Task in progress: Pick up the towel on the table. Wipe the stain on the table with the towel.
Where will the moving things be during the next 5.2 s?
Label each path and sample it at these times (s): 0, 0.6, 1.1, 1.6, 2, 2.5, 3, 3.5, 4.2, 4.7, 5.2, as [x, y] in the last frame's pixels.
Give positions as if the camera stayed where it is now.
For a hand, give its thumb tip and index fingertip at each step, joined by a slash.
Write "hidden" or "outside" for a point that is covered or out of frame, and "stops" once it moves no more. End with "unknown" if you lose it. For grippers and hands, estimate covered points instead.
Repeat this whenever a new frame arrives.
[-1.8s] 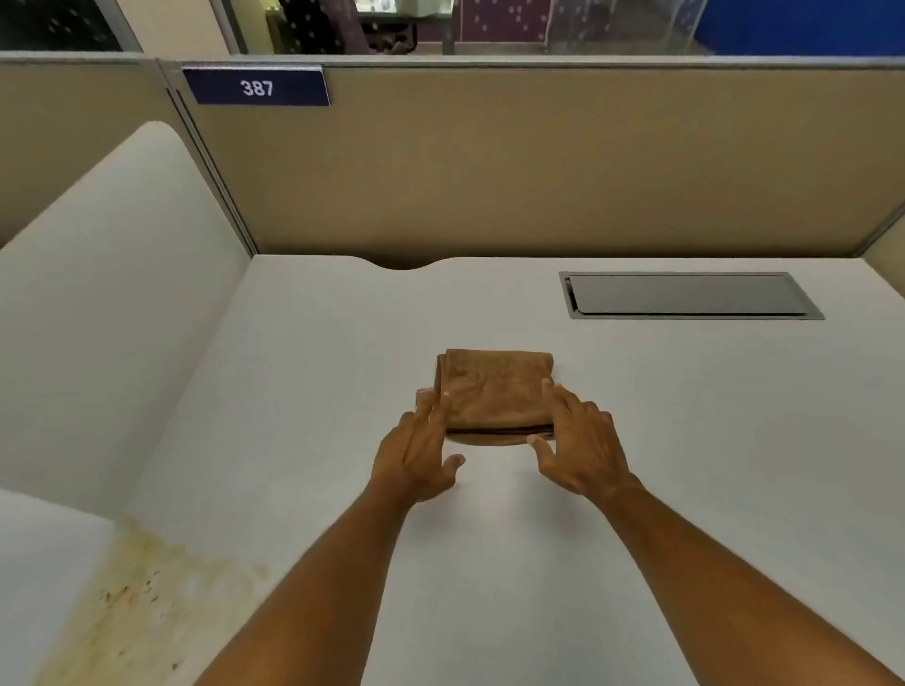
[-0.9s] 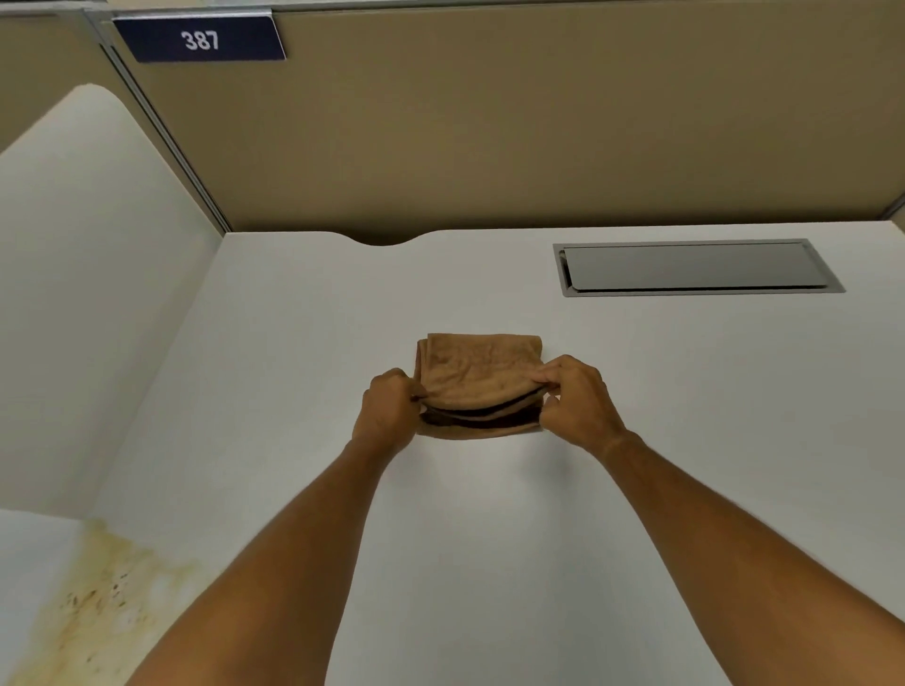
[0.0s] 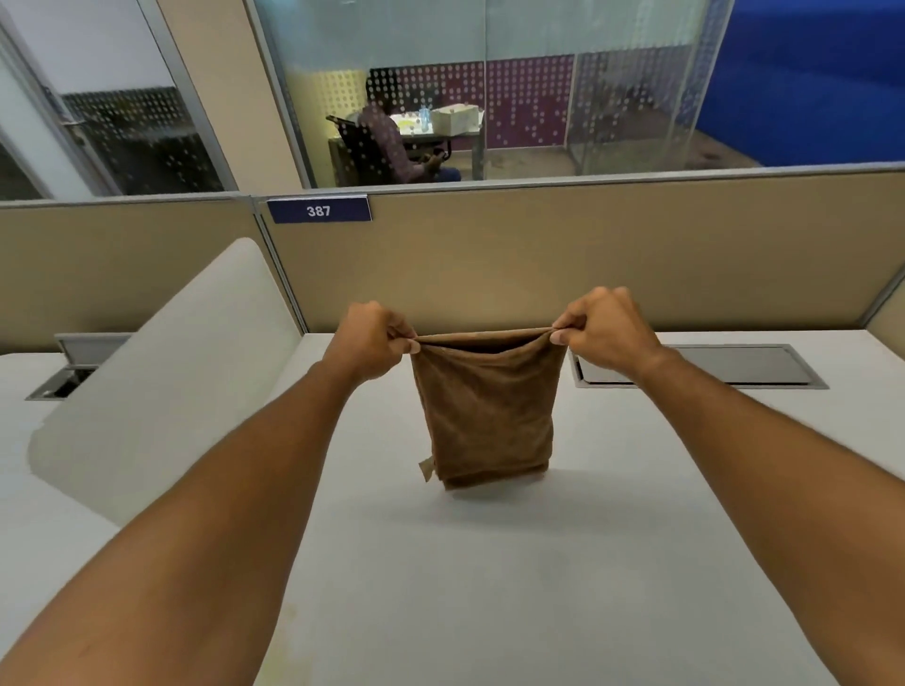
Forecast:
brown towel: [489, 407] [367, 414] [214, 506] [125, 582] [112, 542] [146, 656] [184, 665] [214, 650] [219, 670] [239, 666] outside
left hand: [413, 346]/[412, 339] [260, 328]/[260, 318] [91, 422]/[94, 406] outside [20, 471]/[30, 463] outside outside/[65, 648] [84, 672]/[86, 616] [88, 667]/[91, 612] [89, 668]/[91, 612] [95, 665]/[95, 610]
right hand: [555, 333]/[554, 326] [440, 317]/[447, 309] [281, 417]/[293, 409] [195, 482]/[200, 478] [167, 474]/[180, 469] outside [127, 683]/[205, 622] [189, 621]/[236, 570] [208, 646]/[231, 610] [216, 639]/[247, 596] [236, 670]/[290, 619]

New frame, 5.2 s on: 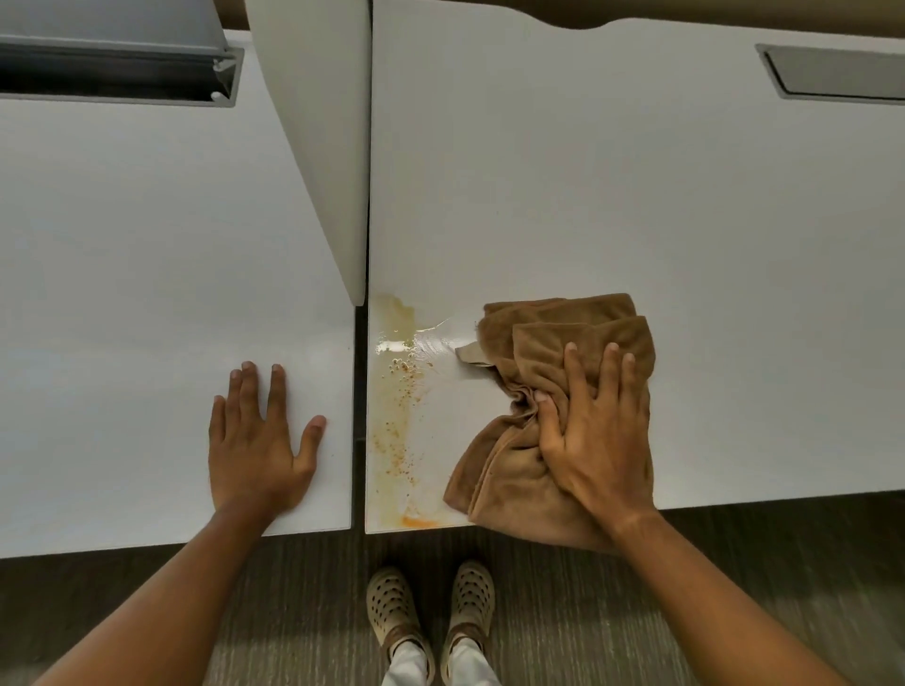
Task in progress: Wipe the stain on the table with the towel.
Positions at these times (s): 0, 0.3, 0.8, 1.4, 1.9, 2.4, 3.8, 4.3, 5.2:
brown towel: [563, 417] [538, 438] [538, 398] [533, 388] [488, 348] [480, 364] [516, 409] [530, 446] [455, 468]
left hand: [315, 418]/[269, 367] [316, 420]/[268, 368] [314, 419]/[268, 369] [314, 421]/[266, 370] [314, 419]/[266, 367] [305, 416]/[265, 367] [306, 418]/[266, 369] [300, 433]/[260, 382] [290, 440]/[257, 384]
right hand: [543, 396]/[577, 346] [536, 450]/[548, 392] [458, 312]/[483, 267] [477, 319]/[505, 289] [404, 289]/[409, 248] [409, 322]/[409, 277] [420, 388]/[411, 346] [453, 474]/[436, 421] [377, 502]/[352, 449]

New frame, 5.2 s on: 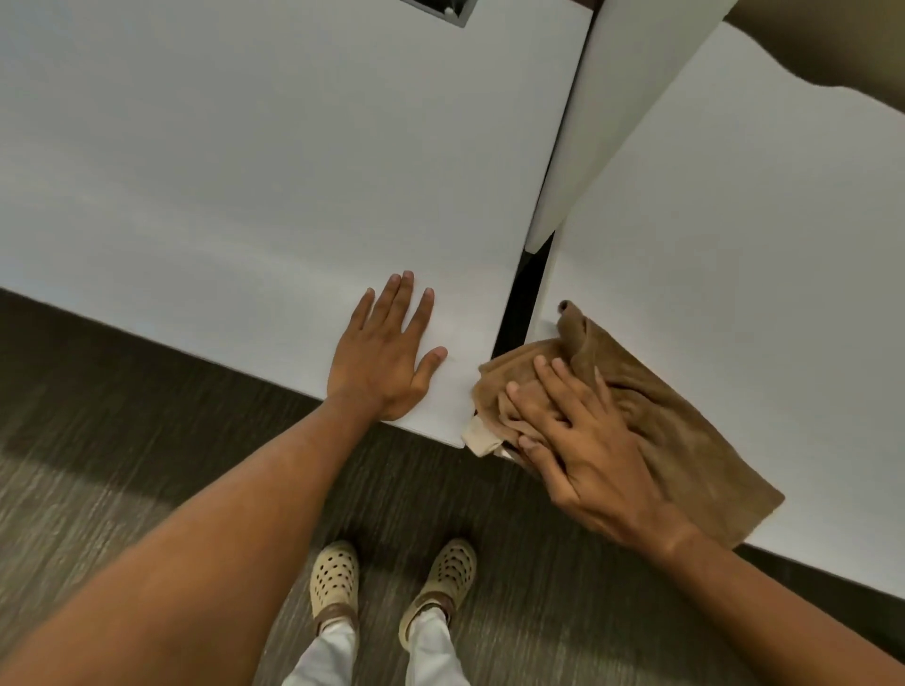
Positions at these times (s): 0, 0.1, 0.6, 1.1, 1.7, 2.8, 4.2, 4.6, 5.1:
brown towel: [622, 424] [618, 418] [594, 398] [594, 395] [596, 406] [600, 383] [608, 401] [587, 394] [632, 430]
right hand: [526, 428]/[516, 371] [523, 424]/[507, 371] [487, 417]/[499, 429] [483, 420]/[498, 424] [479, 452]/[503, 453] [512, 352]/[503, 353] [557, 458]/[582, 401] [495, 455]/[523, 391] [574, 484]/[608, 431]

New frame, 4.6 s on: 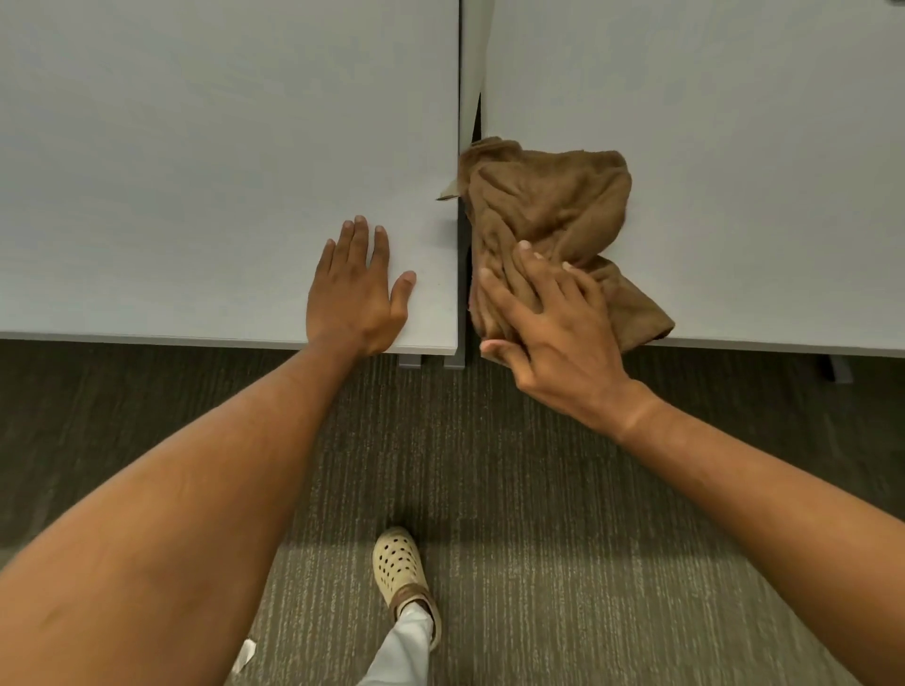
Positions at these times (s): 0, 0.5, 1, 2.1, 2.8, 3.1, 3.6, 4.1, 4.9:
brown towel: [554, 243] [611, 267] [567, 263] [600, 282] [583, 259] [576, 246] [553, 228] [551, 210] [570, 203]
right hand: [487, 337]/[495, 268] [574, 342]/[589, 280] [484, 334]/[516, 274] [517, 340]/[549, 280] [470, 301]/[495, 229] [474, 258]/[491, 180] [457, 312]/[465, 226] [462, 286]/[472, 201] [536, 267]/[549, 206]

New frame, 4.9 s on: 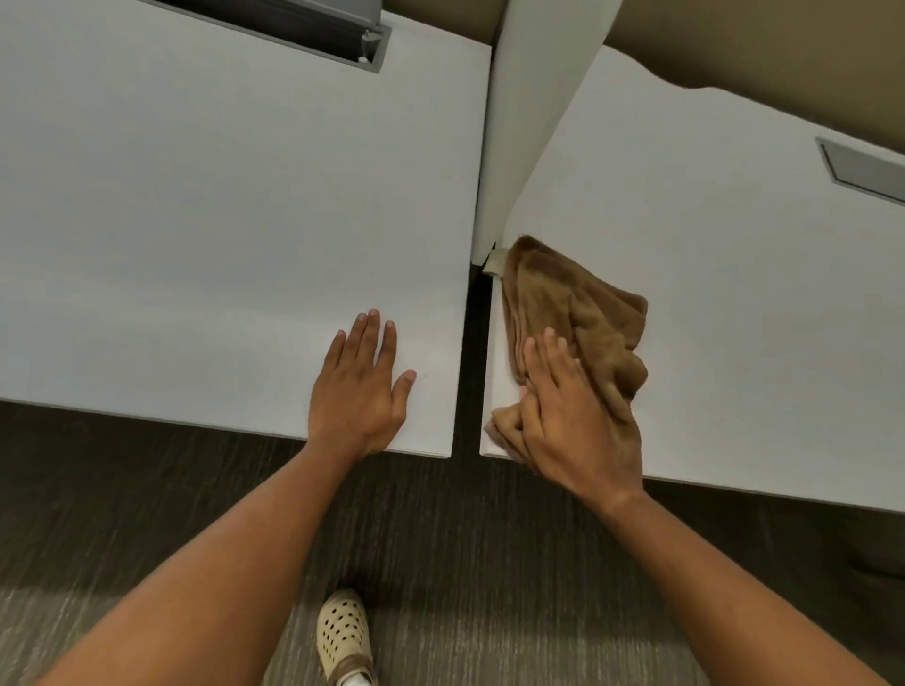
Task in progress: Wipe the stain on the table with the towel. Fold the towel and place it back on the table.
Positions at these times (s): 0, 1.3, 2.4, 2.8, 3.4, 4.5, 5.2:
brown towel: [573, 347] [589, 369] [621, 376] [673, 365] [798, 323] outside outside
left hand: [409, 371]/[385, 319] [491, 456]/[469, 385] [555, 441]/[559, 442] [595, 402]/[610, 399] [729, 245]/[712, 212] outside outside
right hand: [536, 398]/[553, 343] [598, 462]/[602, 379] [707, 442]/[681, 432] [768, 403]/[734, 385] outside outside outside

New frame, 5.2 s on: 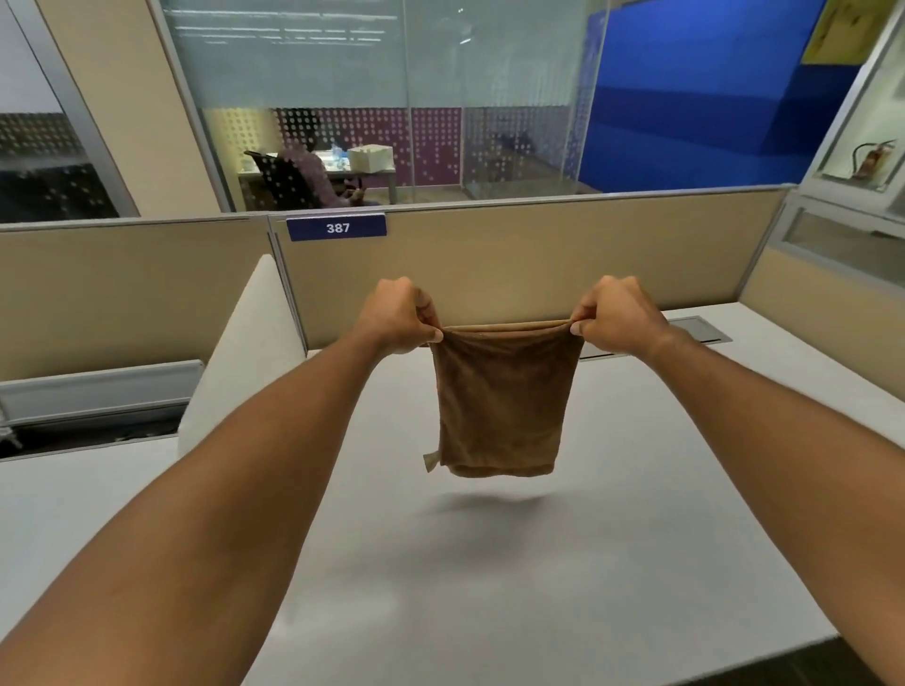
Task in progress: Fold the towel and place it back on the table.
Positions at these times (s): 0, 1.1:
brown towel: [503, 399] [603, 369]
left hand: [445, 336]/[440, 331] [548, 324]/[545, 319]
right hand: [581, 322]/[576, 325] [643, 305]/[637, 307]

